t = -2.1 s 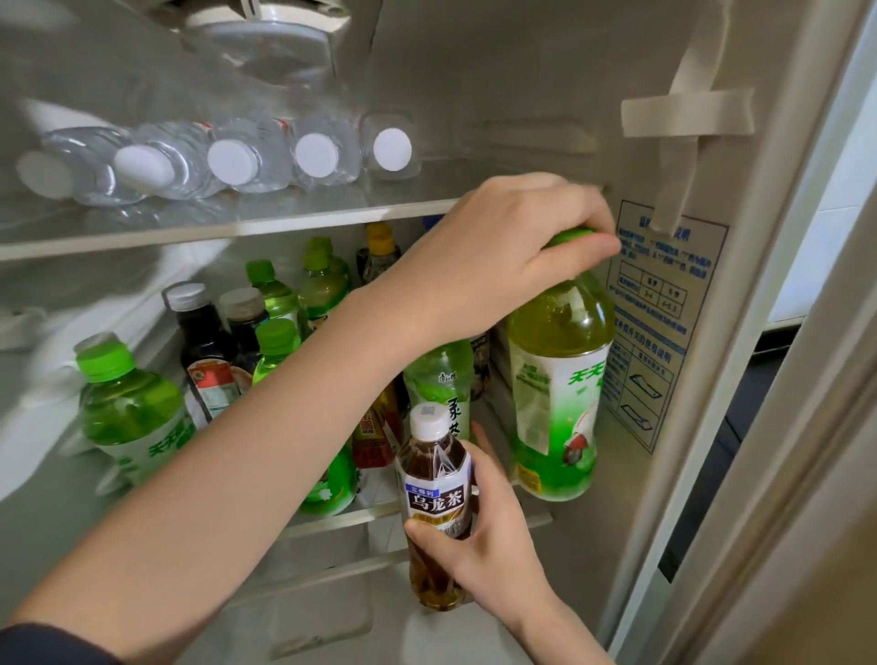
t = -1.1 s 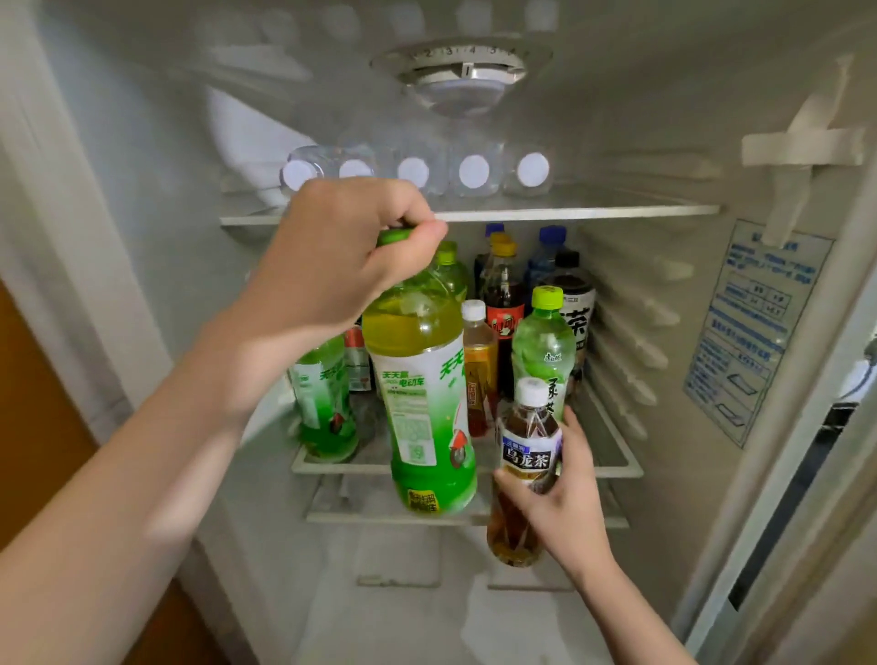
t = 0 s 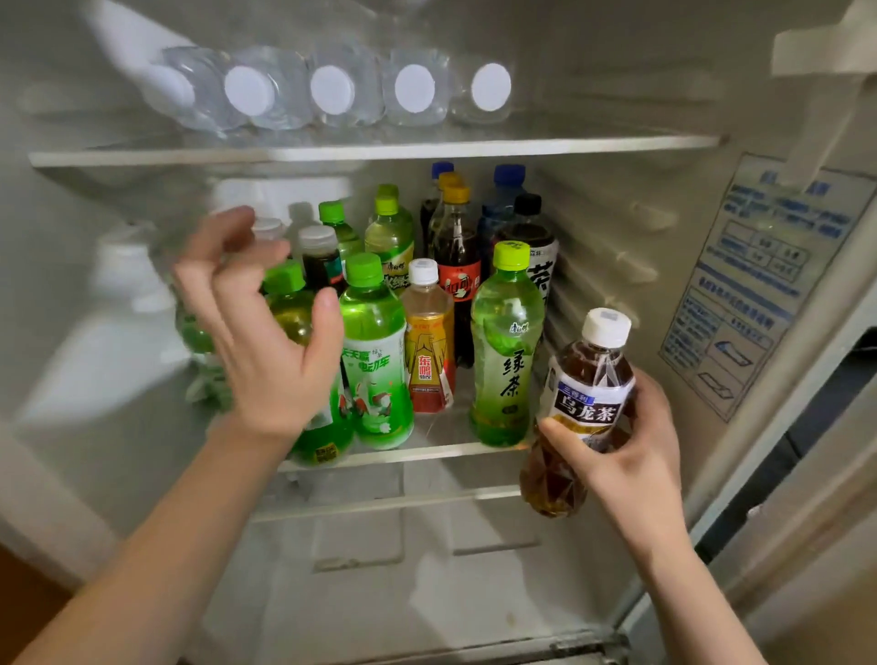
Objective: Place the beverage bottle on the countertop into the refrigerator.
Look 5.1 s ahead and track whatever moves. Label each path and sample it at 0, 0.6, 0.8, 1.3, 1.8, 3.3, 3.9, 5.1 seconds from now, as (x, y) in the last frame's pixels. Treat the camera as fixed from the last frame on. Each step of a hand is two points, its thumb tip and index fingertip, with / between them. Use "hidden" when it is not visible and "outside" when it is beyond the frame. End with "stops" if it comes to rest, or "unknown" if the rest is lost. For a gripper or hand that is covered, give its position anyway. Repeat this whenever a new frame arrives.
Suntory oolong tea bottle: (578, 414) (605, 396) (608, 392) (613, 369) (624, 373) (566, 321) (575, 330) (484, 324)
green tea bottle with lime cap and pale label: (506, 346) (519, 334) (536, 315) (537, 304) (533, 300) (526, 286) stops
left hand: (321, 281)/(287, 244) (531, 394)/(499, 335) (543, 376)/(512, 328) (545, 361)/(512, 315) (540, 356)/(508, 313) (491, 334)/(502, 327) (504, 333)/(502, 328) (389, 317)/(381, 243)
right hand: (540, 424)/(594, 361) (559, 430)/(606, 366) (559, 430)/(610, 369) (560, 424)/(636, 354) (574, 418)/(644, 344) (529, 390)/(581, 340) (529, 394)/(579, 342) (410, 285)/(407, 248)

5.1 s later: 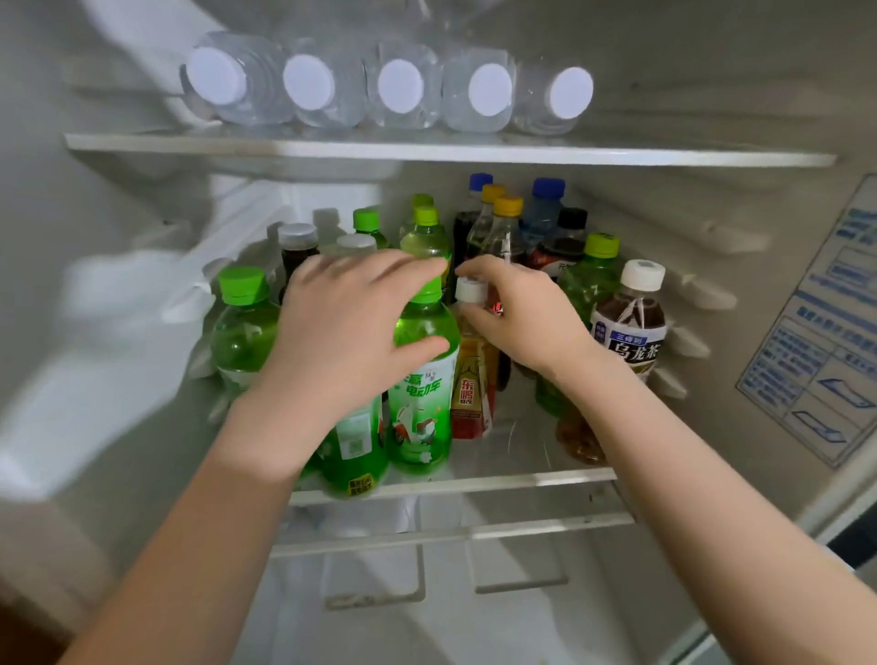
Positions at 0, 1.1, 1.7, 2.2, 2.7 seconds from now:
green tea bottle with amber tea: (352, 428) (352, 428) (352, 428) (345, 396) (351, 382)
yellow and red energy drink bottle: (471, 363) (509, 368) (508, 368) (506, 379) (506, 379)
left hand: (452, 338)/(441, 255) (451, 356)/(436, 256) (370, 273)/(373, 230) (367, 303)/(371, 243) (371, 291)/(374, 243)
right hand: (461, 301)/(457, 262) (504, 306)/(491, 267) (494, 312)/(486, 260) (423, 283)/(421, 232) (407, 297)/(402, 264)

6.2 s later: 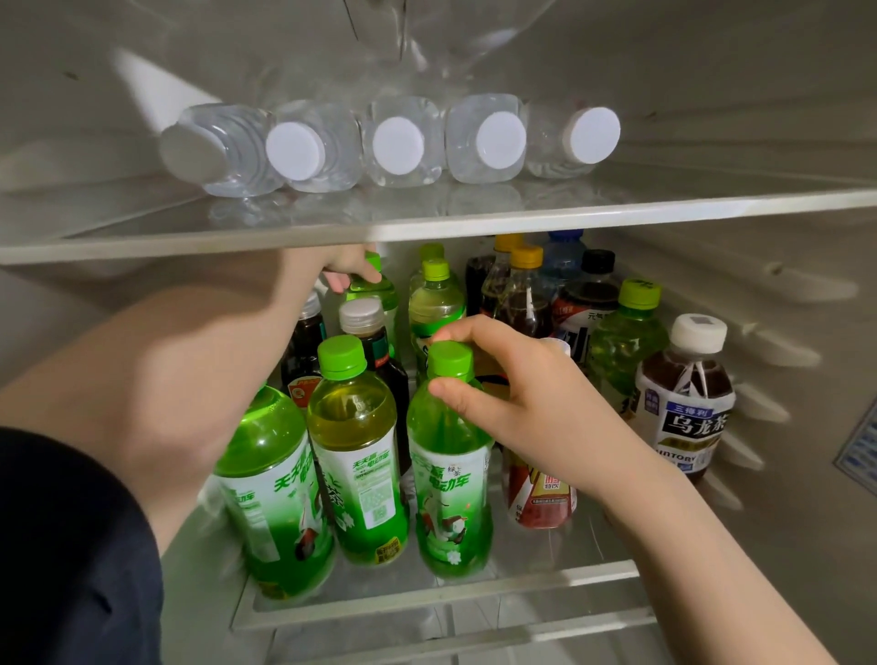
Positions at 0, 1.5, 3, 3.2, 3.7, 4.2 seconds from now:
bright green tea bottle: (451, 466) (505, 515) (505, 520) (509, 517) (519, 509) (515, 513)
bright green tea bottle: (373, 304) hidden (388, 405) stops
dark tea bottle with grey cap: (385, 384) (398, 397) (433, 411) (437, 404) (444, 397) (439, 386)
left hand: (376, 281)/(365, 267) (398, 343)/(385, 321) (457, 328)/(420, 320) (454, 333)/(429, 309) (447, 332)/(445, 304) (447, 332)/(444, 304)
right hand: (428, 383)/(424, 338) (532, 441)/(525, 372) (551, 456)/(543, 389) (553, 449)/(549, 384) (568, 439)/(560, 373) (554, 445)/(551, 380)

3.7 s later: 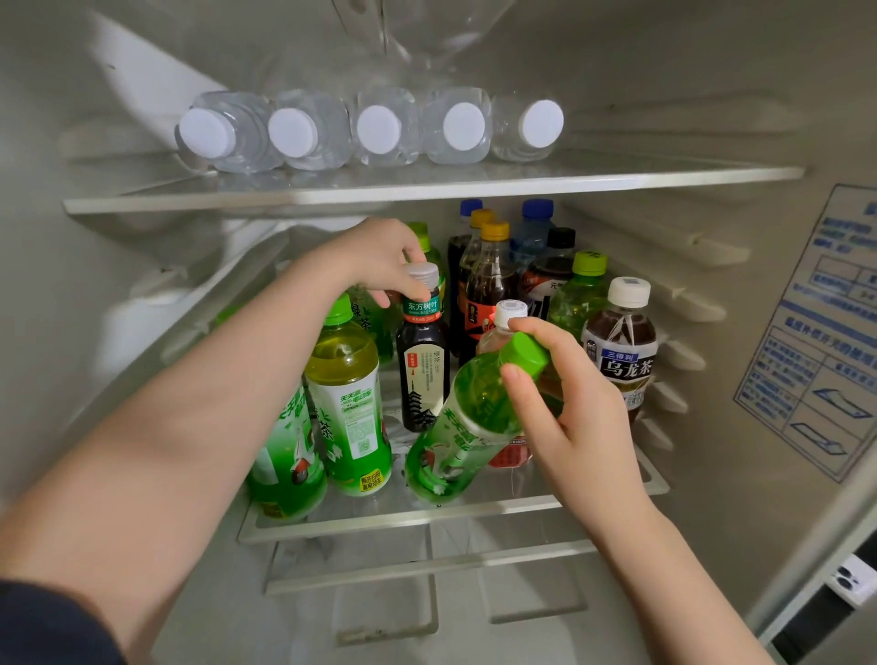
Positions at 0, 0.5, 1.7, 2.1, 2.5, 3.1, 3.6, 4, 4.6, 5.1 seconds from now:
green tea bottle with amber tea: (349, 402) (349, 402) (352, 353) (355, 354) (355, 337) (347, 328) (337, 328) (273, 292) stops
bright green tea bottle: (471, 422) (468, 425) (446, 419) (433, 410) (429, 410) stops
bright green tea bottle: (281, 436) (281, 436) (281, 436) (281, 436) (281, 436) (281, 436) (281, 436) (281, 436) (340, 376) (342, 368)
left hand: (427, 298)/(427, 276) (427, 299)/(426, 275) (368, 290)/(362, 274) (355, 312)/(365, 276) (364, 291)/(367, 255) (361, 294)/(364, 252) (372, 269)/(361, 227) (316, 299)/(312, 268) (334, 253)/(347, 281) (311, 318)/(306, 271)
right hand: (509, 367)/(507, 319) (498, 371)/(500, 324) (464, 351)/(464, 305) (431, 333)/(436, 294) (430, 330)/(431, 291) (429, 331)/(434, 293) (426, 332)/(429, 292) stops

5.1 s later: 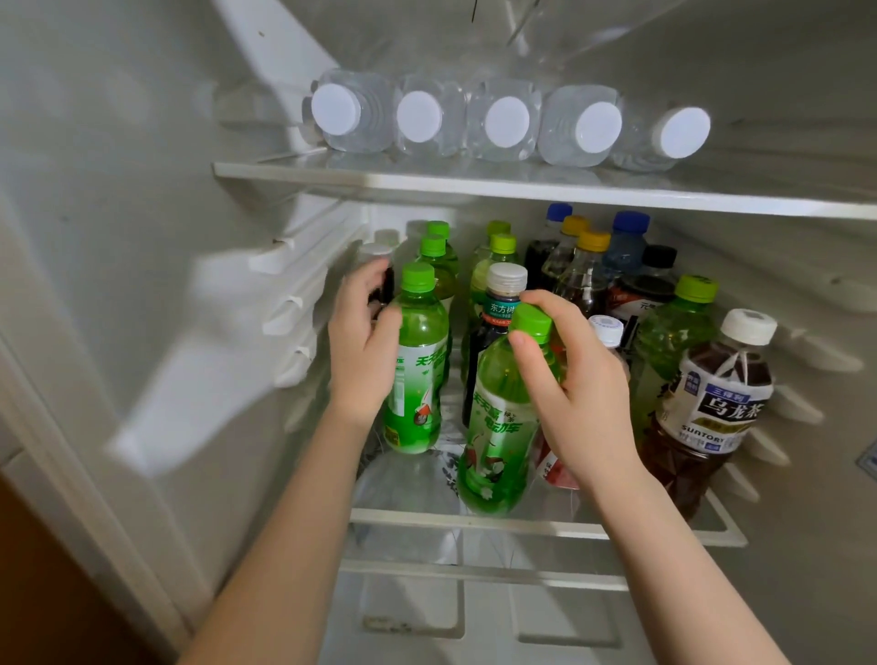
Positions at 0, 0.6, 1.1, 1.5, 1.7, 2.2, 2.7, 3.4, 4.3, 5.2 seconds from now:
bright green tea bottle: (506, 414) (473, 419) (477, 420) (483, 420) (481, 419) (471, 416) (455, 418) (411, 419) (390, 411) (395, 391)
bright green tea bottle: (414, 359) (430, 359) (426, 355) (430, 350) (430, 347) (427, 342) (426, 342) (417, 297) stops
left hand: (393, 305)/(394, 257) (470, 333)/(414, 301) (443, 383)/(406, 320) (452, 398)/(421, 353) (446, 397)/(417, 354) (440, 390)/(412, 350) (422, 371)/(391, 337) (475, 447)/(456, 390) (410, 430)/(410, 387) (386, 374)/(427, 359)
right hand: (517, 331)/(522, 291) (522, 336)/(526, 295) (526, 335)/(528, 295) (530, 338)/(532, 295) (531, 338)/(533, 295) (524, 334)/(527, 294) (514, 330)/(517, 291) (453, 306)/(480, 287) (442, 439)/(442, 396) (432, 429)/(433, 391)

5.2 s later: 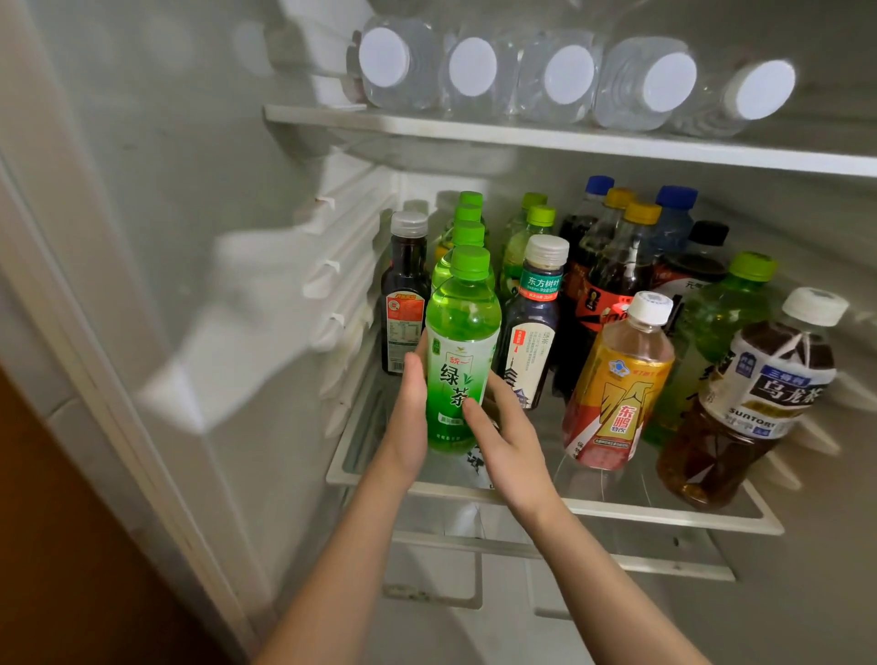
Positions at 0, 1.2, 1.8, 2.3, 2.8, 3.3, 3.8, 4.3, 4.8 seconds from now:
bright green tea bottle: (460, 354) (484, 376) stops
dark tea bottle with grey cap: (406, 296) (404, 325) (366, 444) (484, 478) (570, 402) (547, 392) (547, 395) (539, 389) (545, 387)
left hand: (420, 346)/(459, 333) (404, 247)/(407, 218) (367, 345)/(354, 290) (532, 399)/(514, 361) (663, 336)/(636, 292) (384, 341)/(411, 324) (400, 350)/(428, 345) (396, 299)/(435, 303) (413, 306)/(471, 321)
right hand: (464, 404)/(465, 366) (483, 403)/(474, 388) (487, 405)/(480, 386) (509, 536)/(524, 443) (524, 454)/(598, 370) (517, 441)/(585, 375) (534, 382)/(600, 323) (551, 313)/(550, 274) (543, 321)/(549, 273)

